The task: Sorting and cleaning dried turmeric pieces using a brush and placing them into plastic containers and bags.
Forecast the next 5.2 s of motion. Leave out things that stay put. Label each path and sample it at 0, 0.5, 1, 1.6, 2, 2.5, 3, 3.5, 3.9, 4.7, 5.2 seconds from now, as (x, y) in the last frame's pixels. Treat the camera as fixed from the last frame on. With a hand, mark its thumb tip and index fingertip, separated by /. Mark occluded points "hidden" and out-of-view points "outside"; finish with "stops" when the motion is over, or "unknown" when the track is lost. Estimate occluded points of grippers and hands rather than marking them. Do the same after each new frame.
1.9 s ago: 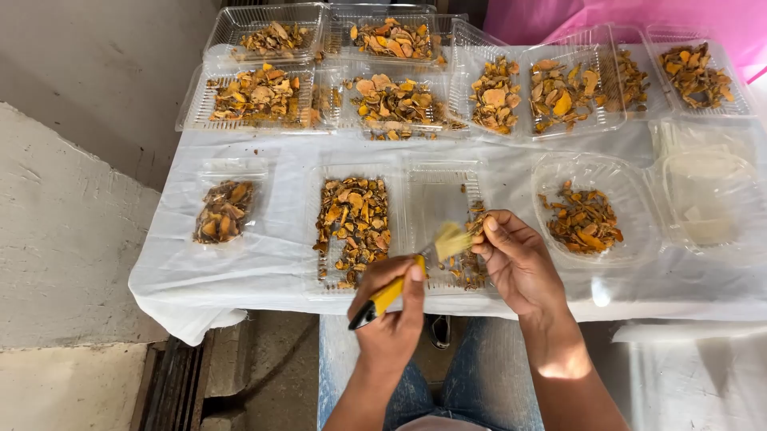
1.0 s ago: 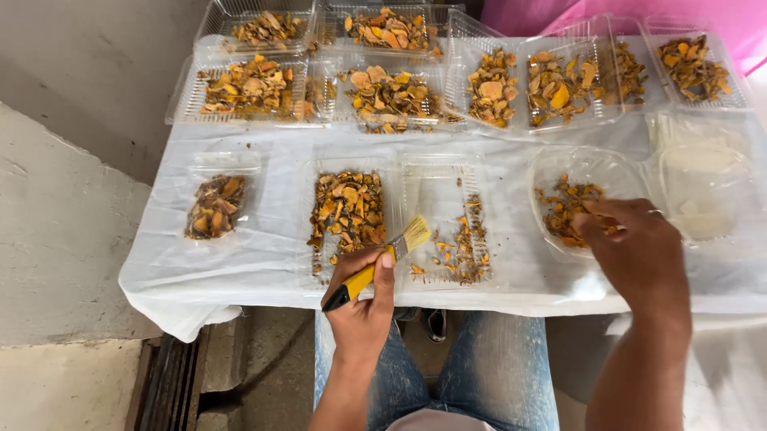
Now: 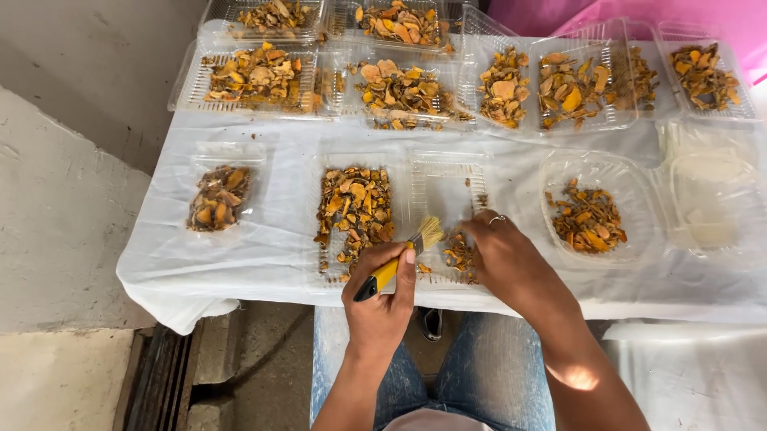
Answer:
yellow-handled paintbrush: (398, 261) (399, 262) (396, 268) (422, 269) (402, 266) (397, 265) (393, 260) (377, 256) (375, 255) (382, 259) (419, 260)
dried turmeric piece: hidden (455, 255) (466, 234) (484, 225) (569, 209) hidden hidden hidden hidden hidden hidden
dried turmeric piece: hidden hidden hidden hidden hidden hidden hidden hidden hidden (462, 229) (487, 216)
left hand: (410, 258)/(407, 251) (410, 259)/(409, 252) (408, 266)/(404, 255) (434, 268)/(430, 259) (413, 265)/(410, 254) (407, 262)/(404, 255) (398, 252)/(398, 247) (378, 254)/(379, 250) (376, 257)/(376, 250) (388, 259)/(387, 251) (426, 258)/(432, 251)
right hand: (488, 252)/(457, 223) (452, 269)/(440, 252) (469, 244)/(465, 228) (491, 234)/(489, 216) (572, 214)/(584, 199) (499, 262)/(488, 236) (487, 226)/(466, 212) (432, 261)/(434, 242) (448, 256)/(445, 246) (465, 242)/(459, 227) (491, 225)/(489, 210)

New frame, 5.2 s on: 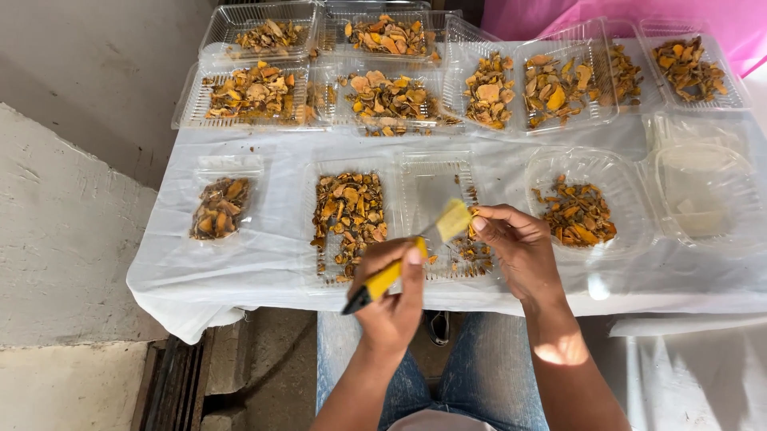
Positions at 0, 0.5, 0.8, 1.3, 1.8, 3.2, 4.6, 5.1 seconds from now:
yellow-handled paintbrush: (405, 259) (420, 275) (395, 266) (392, 265) (396, 265) (400, 271) (379, 266) (380, 264)
dried turmeric piece: (473, 215) (477, 211) (550, 199) hidden hidden hidden hidden hidden
left hand: (412, 257)/(417, 250) (433, 276)/(425, 269) (404, 264)/(400, 253) (401, 264)/(397, 255) (402, 256)/(404, 253) (412, 271)/(407, 264) (386, 258)/(386, 253) (388, 256)/(386, 252)
right hand: (477, 224)/(475, 210) (478, 222)/(481, 207) (555, 207)/(566, 192) (593, 210)/(587, 196) (492, 261)/(482, 238) (498, 238)/(491, 232) (478, 265)/(482, 240) (479, 257)/(468, 241)

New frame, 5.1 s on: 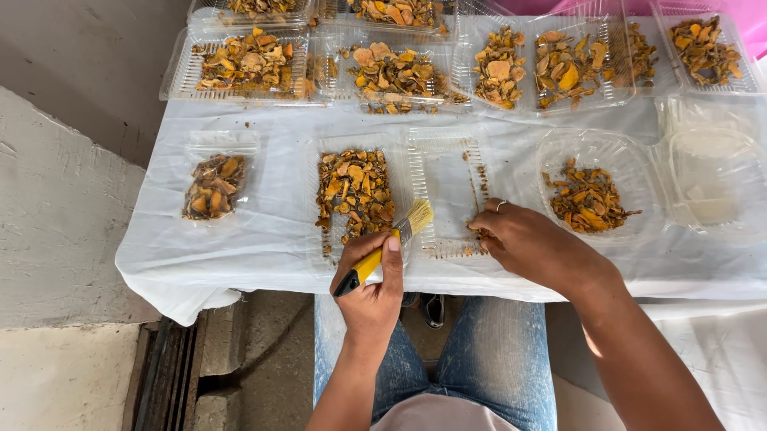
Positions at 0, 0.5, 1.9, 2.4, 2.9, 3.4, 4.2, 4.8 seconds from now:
yellow-handled paintbrush: (383, 248) (385, 248) (411, 260) (397, 250) stops
dried turmeric piece: hidden hidden (491, 217) (636, 200) hidden hidden hidden hidden
left hand: (392, 240)/(390, 235) (393, 240)/(393, 236) (418, 260)/(418, 252) (408, 249)/(401, 241) (412, 243)/(407, 237) stops
right hand: (484, 241)/(472, 225) (494, 245)/(484, 242) (492, 212)/(490, 201) (651, 203)/(637, 186) (523, 241)/(515, 254) (505, 240)/(487, 243) (488, 237)/(478, 224) (482, 217)/(477, 214)

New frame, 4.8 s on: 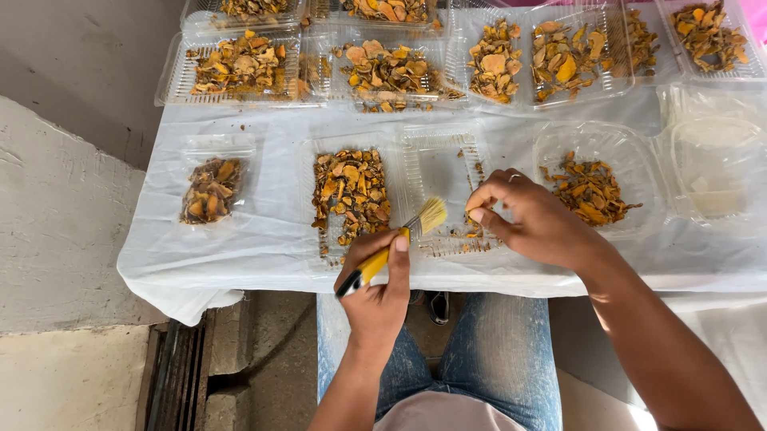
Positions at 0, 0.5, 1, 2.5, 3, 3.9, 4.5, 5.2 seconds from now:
yellow-handled paintbrush: (391, 247) (433, 251) (393, 254) (326, 353) (327, 299) (369, 143) (370, 217) (378, 209)
clear rectangular clamshell container of turmeric: (399, 195) (399, 195) (399, 195) (405, 281) (412, 286) (431, 201) stops
dried turmeric piece: (471, 218) (485, 195) (612, 186) hidden hidden hidden hidden hidden
left hand: (398, 242)/(402, 235) (446, 253)/(441, 242) (405, 258)/(398, 246) (360, 353)/(357, 370) (331, 316)/(340, 234) (398, 153)/(407, 142) (337, 250)/(389, 216) unknown
right hand: (477, 215)/(472, 212) (493, 200)/(477, 186) (617, 184)/(626, 188) outside/(410, 418) (483, 313)/(480, 280) (439, 273)/(444, 250) (631, 288)/(654, 272) (705, 121)/(722, 113)

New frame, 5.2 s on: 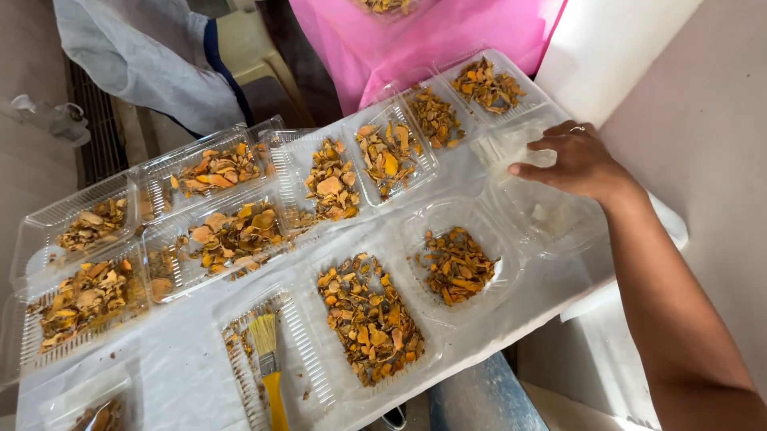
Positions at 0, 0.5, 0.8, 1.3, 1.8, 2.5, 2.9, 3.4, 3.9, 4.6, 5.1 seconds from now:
small clear plastic zip bag: (527, 156) (555, 203) (525, 399) outside outside outside outside outside (539, 226) (499, 239) (489, 245)
right hand: (516, 172)/(531, 152) (574, 159)/(581, 154) (573, 373)/(560, 362) outside/(461, 412) outside outside outside outside (528, 267)/(541, 186) (486, 273)/(475, 190) (470, 279)/(470, 191)

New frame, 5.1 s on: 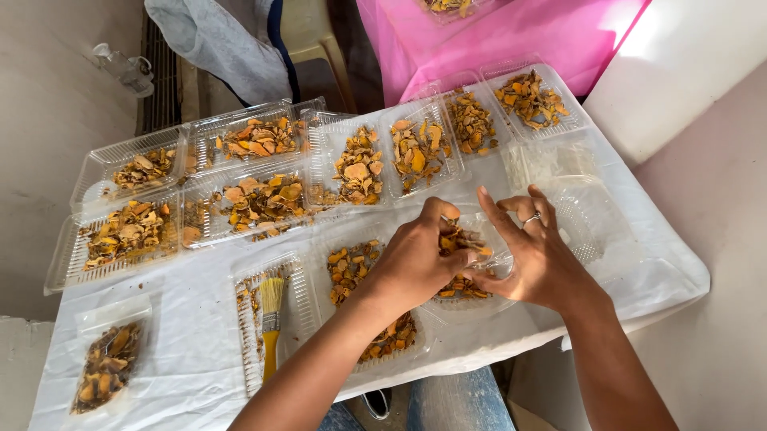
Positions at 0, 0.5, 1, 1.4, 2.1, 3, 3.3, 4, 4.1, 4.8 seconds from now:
small clear plastic zip bag: (491, 249) (490, 251) (500, 245) (503, 239) (515, 234) (518, 261) (500, 270) (553, 247) (562, 240) (523, 233)
handful of dried turmeric pieces: (458, 238) (471, 241) (483, 242) (491, 236) (510, 233) (512, 261) (493, 269) (551, 248) (559, 240) (526, 233)
left hand: (470, 256)/(455, 216) (463, 251)/(458, 190) (473, 247)/(478, 221) (454, 236)/(482, 213) outside (460, 396)/(456, 393) (460, 334)/(463, 318) (460, 265)/(459, 234) (465, 279)/(469, 234) (451, 234)/(457, 215)
right hand: (468, 278)/(481, 194) (471, 284)/(483, 193) (476, 280)/(495, 187) (482, 274)/(507, 179) (493, 263)/(525, 189) (496, 290)/(527, 217) (475, 302)/(511, 227) (528, 278)/(583, 197) (531, 274)/(586, 194) (498, 264)/(503, 186)

